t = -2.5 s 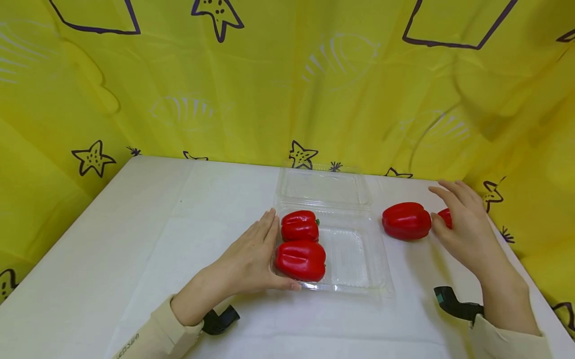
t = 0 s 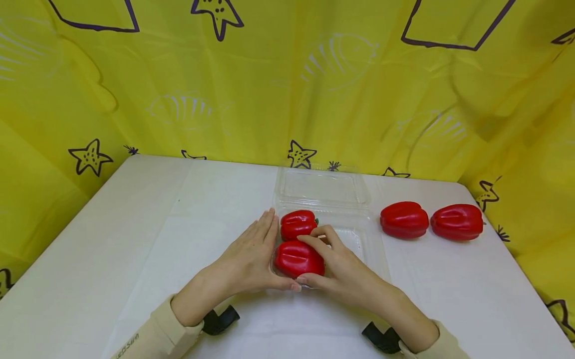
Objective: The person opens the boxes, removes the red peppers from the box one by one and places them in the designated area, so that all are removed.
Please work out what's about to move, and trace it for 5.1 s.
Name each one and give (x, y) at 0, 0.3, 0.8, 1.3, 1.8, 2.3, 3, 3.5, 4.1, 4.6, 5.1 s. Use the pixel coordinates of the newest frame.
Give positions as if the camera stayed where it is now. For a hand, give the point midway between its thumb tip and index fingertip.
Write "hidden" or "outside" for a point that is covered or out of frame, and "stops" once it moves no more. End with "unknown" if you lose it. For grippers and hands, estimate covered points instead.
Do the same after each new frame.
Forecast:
large red bell pepper: (300, 259) (302, 258) (310, 260) (318, 260) (329, 261) (338, 258) (366, 241) (388, 236) (413, 239) (415, 247) (415, 254)
right hand: (300, 261) (301, 261) (307, 258) (312, 262) (326, 262) (334, 258) (365, 241) (386, 236) (411, 239) (412, 249) (410, 259)

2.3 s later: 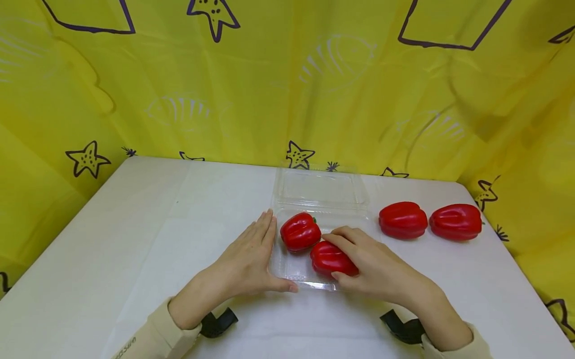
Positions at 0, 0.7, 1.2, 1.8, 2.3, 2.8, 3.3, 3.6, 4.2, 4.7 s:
large red bell pepper: (336, 259) (364, 242) (386, 237) (411, 240) (414, 247) (413, 255) stops
right hand: (333, 259) (363, 242) (384, 237) (409, 240) (410, 250) (409, 259) (410, 261) (411, 262) (408, 259) (394, 237)

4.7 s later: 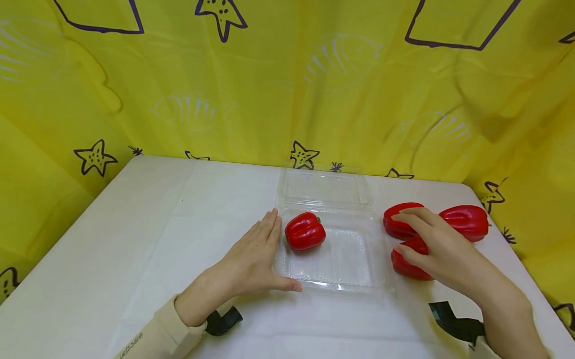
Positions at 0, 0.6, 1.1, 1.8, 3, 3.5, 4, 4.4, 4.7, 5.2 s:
small red bell pepper: (305, 231) (305, 231) (305, 231) (305, 231) (311, 237) (316, 234) (324, 229) (331, 225) (339, 222) (352, 220)
right hand: (399, 238) (362, 229) (337, 231) (313, 240) (309, 239) (314, 236) (323, 231) (330, 229) (339, 225) (353, 223)

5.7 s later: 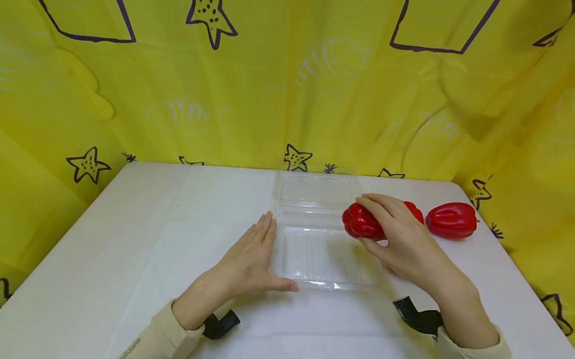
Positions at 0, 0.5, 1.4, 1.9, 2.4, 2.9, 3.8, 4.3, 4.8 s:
small red bell pepper: (364, 221) (380, 220) (425, 223) (445, 225) (455, 229) (456, 237) (456, 252) stops
right hand: (364, 222) (380, 224) (427, 224) (446, 228) (455, 231) (457, 238) (457, 255) stops

